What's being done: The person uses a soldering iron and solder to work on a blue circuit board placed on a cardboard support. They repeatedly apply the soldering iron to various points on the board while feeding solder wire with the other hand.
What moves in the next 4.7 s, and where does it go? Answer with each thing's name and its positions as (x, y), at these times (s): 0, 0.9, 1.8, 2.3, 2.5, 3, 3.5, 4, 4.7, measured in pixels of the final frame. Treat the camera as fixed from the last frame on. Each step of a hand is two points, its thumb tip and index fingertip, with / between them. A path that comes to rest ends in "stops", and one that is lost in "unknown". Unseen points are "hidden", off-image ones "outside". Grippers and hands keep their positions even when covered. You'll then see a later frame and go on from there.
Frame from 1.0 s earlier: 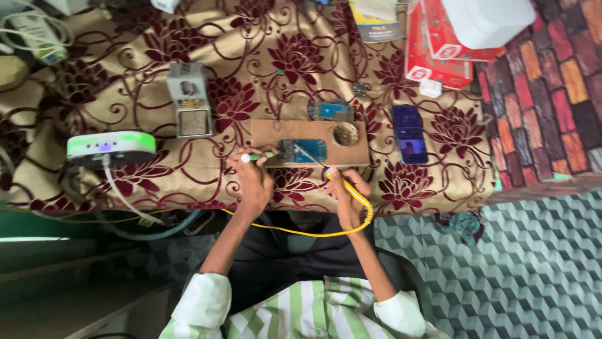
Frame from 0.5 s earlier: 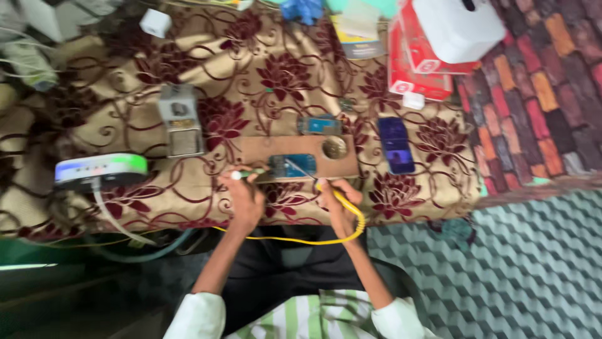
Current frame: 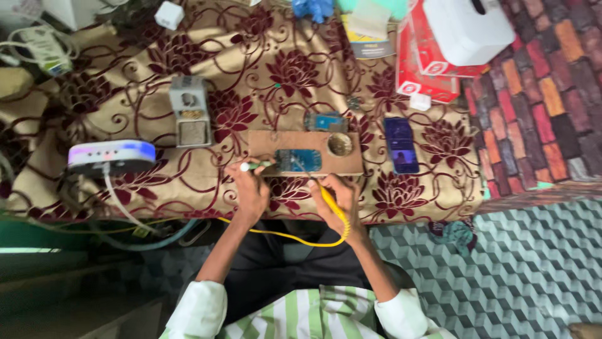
yellow soldering iron: (324, 193) (347, 192) (358, 189) (373, 181) (359, 182) (342, 172) (339, 176) (336, 178) (336, 162)
green screwdriver with white cap: (257, 166) (248, 164) (246, 161) (249, 161) (247, 160) (247, 161) (250, 168) (253, 167) (253, 163)
left hand: (257, 177)/(258, 165) (250, 171)/(246, 159) (245, 167)/(247, 158) (248, 165)/(246, 156) (248, 166)/(248, 159) (249, 167)/(249, 157) (249, 175)/(248, 159) (255, 176)/(255, 161) (254, 171)/(256, 156)
right hand: (312, 182)/(323, 190) (337, 180)/(340, 182) (352, 182)/(361, 176) (368, 179)/(372, 171) (353, 190)/(365, 178) (352, 169)/(342, 175) (346, 170)/(338, 177) (339, 171)/(337, 180) (342, 150)/(339, 162)

